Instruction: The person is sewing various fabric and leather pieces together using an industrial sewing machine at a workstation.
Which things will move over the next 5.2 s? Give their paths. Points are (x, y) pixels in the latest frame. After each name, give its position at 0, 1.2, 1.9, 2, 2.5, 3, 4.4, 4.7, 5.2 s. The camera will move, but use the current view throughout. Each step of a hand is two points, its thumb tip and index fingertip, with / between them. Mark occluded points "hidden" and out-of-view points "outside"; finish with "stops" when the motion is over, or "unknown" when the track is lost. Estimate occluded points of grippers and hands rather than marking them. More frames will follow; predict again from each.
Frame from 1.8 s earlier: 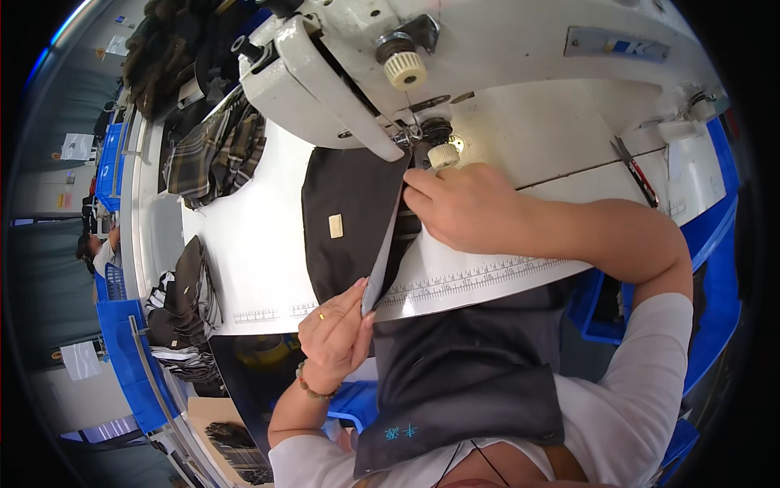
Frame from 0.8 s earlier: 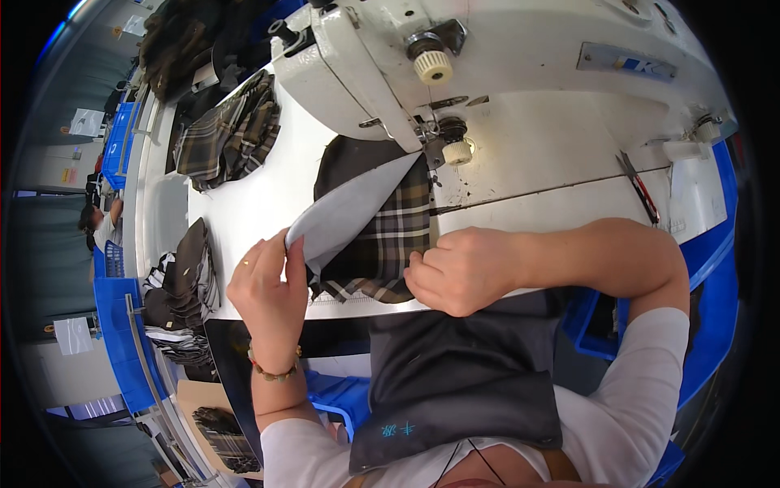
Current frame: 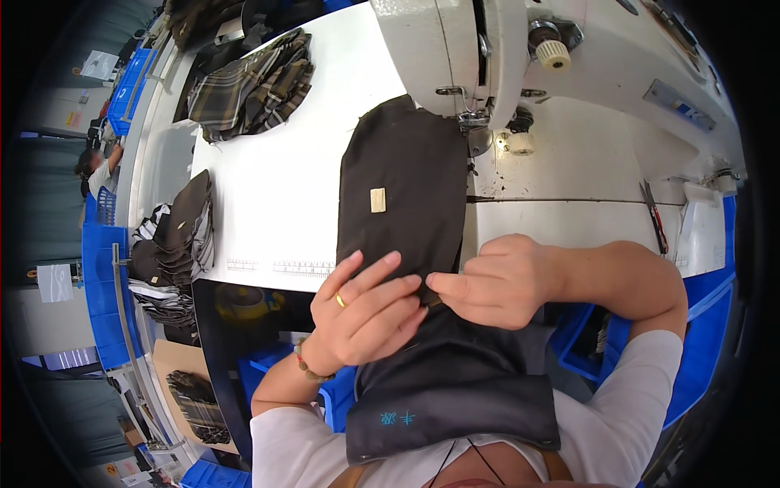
black fabric panel with label and plaid layer: (402, 201) (404, 200) (409, 176) (407, 160) (378, 129) (385, 136) (380, 170) (382, 155) (382, 187)
left hand: (408, 301)/(412, 296) (403, 304)/(410, 293) (444, 253)/(465, 220) (443, 242)/(463, 210) (438, 183)/(455, 158) (437, 198)/(451, 182) (467, 219)/(470, 190) (464, 205)/(470, 177) (440, 223)/(452, 212)
right hand: (458, 296)/(456, 285) (456, 304)/(450, 288) (472, 290)/(468, 268) (473, 274)/(472, 255) (470, 212)/(476, 204) (476, 223)/(468, 198) (495, 202)/(498, 199) (492, 198)/(497, 195) (456, 190)/(464, 172)

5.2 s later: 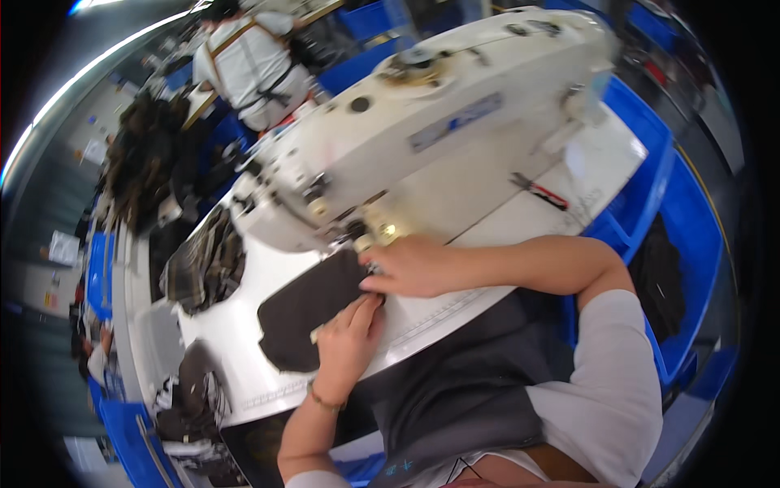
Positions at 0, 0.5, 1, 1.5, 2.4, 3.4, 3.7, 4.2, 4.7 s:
black fabric panel with label and plaid layer: (314, 307) (598, 273) (657, 287) (657, 287) hidden hidden hidden hidden hidden
brown plaid fabric panel: (197, 262) (197, 262) (197, 262) (193, 269) (284, 319) (318, 350) (325, 346) stops
black fabric panel with label: (197, 376) (197, 376) (197, 376) (197, 376) (197, 376) (196, 366) (194, 361) (194, 381) (186, 389)
left hand: (374, 310)/(376, 298) (371, 356)/(365, 344) (363, 350)/(358, 339) (199, 265)/(194, 257) (330, 321)/(323, 314) (209, 370)/(208, 375) (210, 360)/(208, 365) (199, 344)/(200, 349) (161, 384)/(158, 373)
right hand: (370, 282)/(373, 265) (642, 277)/(638, 263) (646, 230)/(647, 224) (368, 312)/(377, 300) (343, 286)/(348, 289) (361, 296)/(357, 296) (369, 297)/(363, 299) stops

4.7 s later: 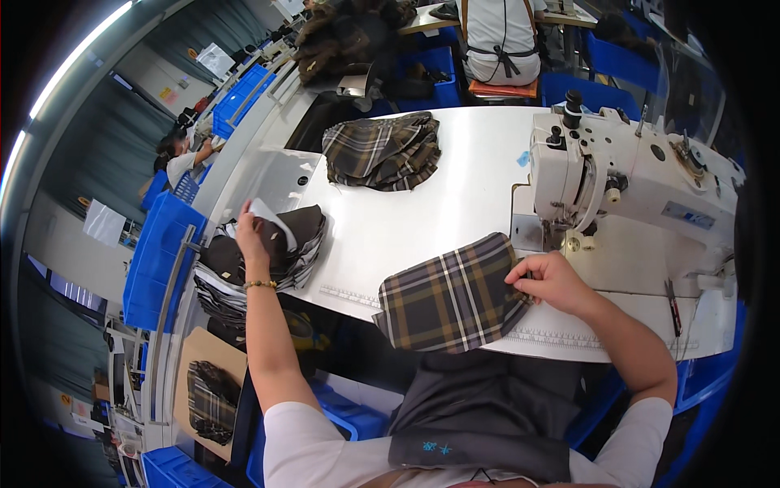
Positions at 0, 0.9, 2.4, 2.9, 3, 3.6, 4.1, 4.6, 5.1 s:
brown plaid fabric panel: (451, 295) (517, 241) (528, 263) hidden hidden hidden hidden hidden (545, 312)
black fabric panel with label: (271, 234) (475, 299) (504, 320) (506, 320) (507, 320) (504, 320) (504, 320) (499, 314) (488, 311)
left hand: (250, 214)/(254, 203) (494, 264)/(479, 238) (506, 284)/(496, 280) (511, 290)/(500, 284) (519, 290)/(512, 283) (517, 289)/(511, 286) (516, 290)/(509, 287) (510, 279)/(507, 274) (501, 263)/(497, 260)
right hand: (515, 285)/(508, 283) (512, 283)/(514, 279) (531, 294)/(541, 291) (534, 294)/(550, 295) (534, 293)/(549, 295) (533, 291)/(544, 292) (532, 290)/(543, 291) (526, 288)/(533, 294) (530, 287)/(530, 286)

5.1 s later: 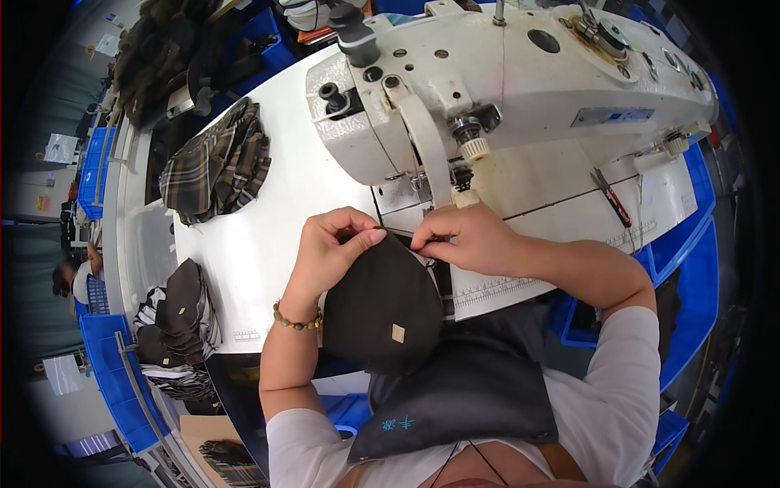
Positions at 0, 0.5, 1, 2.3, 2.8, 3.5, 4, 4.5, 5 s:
brown plaid fabric panel: (444, 290) (444, 297) (461, 298) (440, 305) (386, 296) (351, 257) (360, 253) (370, 248) (372, 255)
black fabric panel with label: (383, 305) (381, 303) (399, 291) (375, 300) (354, 263) (333, 234) (317, 223) (300, 210) (295, 216)
left hand: (380, 234)/(374, 233) (376, 232)/(370, 231) (371, 233)/(365, 232) (377, 234)/(374, 235) (395, 182)/(396, 161) (380, 171)/(386, 156) (364, 227)/(365, 191) (359, 199)/(372, 191) (389, 203)/(389, 192)
right hand: (422, 249)/(422, 247) (424, 276)/(428, 259) (426, 243)/(445, 238) (438, 270)/(415, 273) (430, 231)/(429, 227) (397, 218)/(401, 214) (396, 204)/(402, 201) (419, 233)/(399, 220) (429, 261)/(405, 247)

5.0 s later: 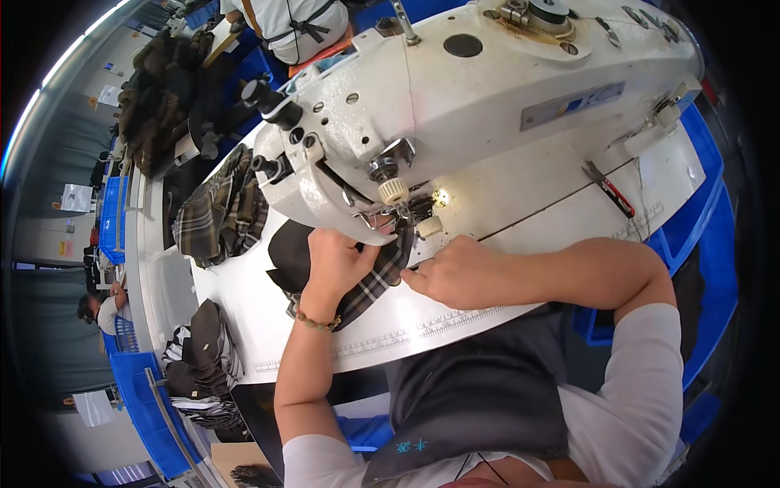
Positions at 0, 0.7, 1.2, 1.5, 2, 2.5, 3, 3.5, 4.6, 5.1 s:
brown plaid fabric panel: (372, 283) (375, 286) (399, 273) (405, 271) (297, 308) (351, 312) (410, 313) (402, 335) (417, 327) (422, 312)
black fabric panel with label: (295, 254) (300, 254) (305, 263) (309, 263) (311, 261) (308, 269) (376, 326) (338, 262) (340, 258) (360, 264)
left hand: (383, 231)/(381, 220) (389, 233)/(389, 224) (399, 244)/(402, 237) (389, 256)/(402, 242) (388, 247)/(401, 225) (384, 256)/(395, 228) (399, 256)/(411, 229) (399, 276)/(403, 253) (409, 256)/(408, 221) (404, 322)/(402, 283)
right hand: (428, 283)/(404, 271) (435, 256)/(427, 246) (436, 264)/(425, 251) (436, 264)/(432, 256) (435, 254)/(435, 250) (433, 254)/(433, 248) (437, 260)/(428, 249) (429, 282)/(421, 264) (441, 279)/(437, 260) (439, 278)/(429, 259)

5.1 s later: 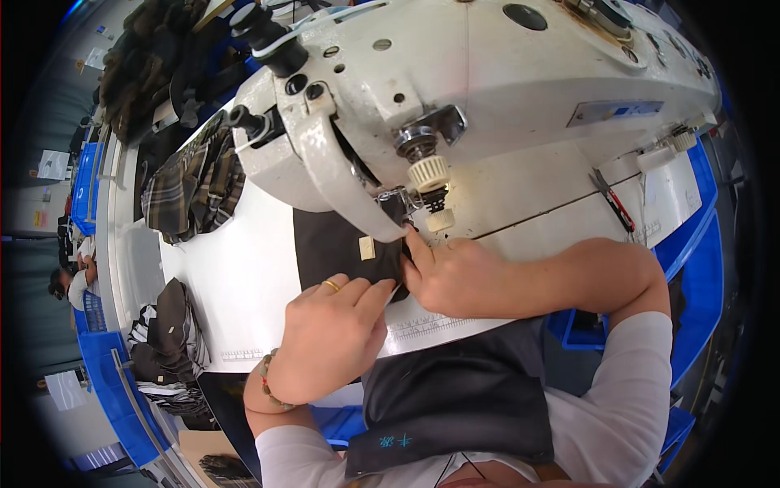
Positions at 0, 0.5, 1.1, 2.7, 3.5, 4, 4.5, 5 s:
brown plaid fabric panel: (405, 310) (412, 294) hidden hidden hidden hidden hidden hidden
black fabric panel with label: (341, 254) (344, 262) (333, 237) (297, 233) (293, 232) (296, 234) (292, 230) (285, 226)
left hand: (386, 321)/(387, 279) (392, 309)/(405, 267) (393, 264)/(402, 237) (377, 230)/(390, 214) (379, 234)/(386, 218) (381, 242)/(391, 225) (376, 234)/(390, 213) (366, 229)/(383, 208)
right hand: (426, 275)/(416, 253) (430, 321)/(421, 298) (430, 291)/(422, 266) (419, 262)/(424, 252) (423, 265)/(421, 252) (421, 267)/(413, 253) (420, 262)/(419, 249) (416, 253)/(418, 247)

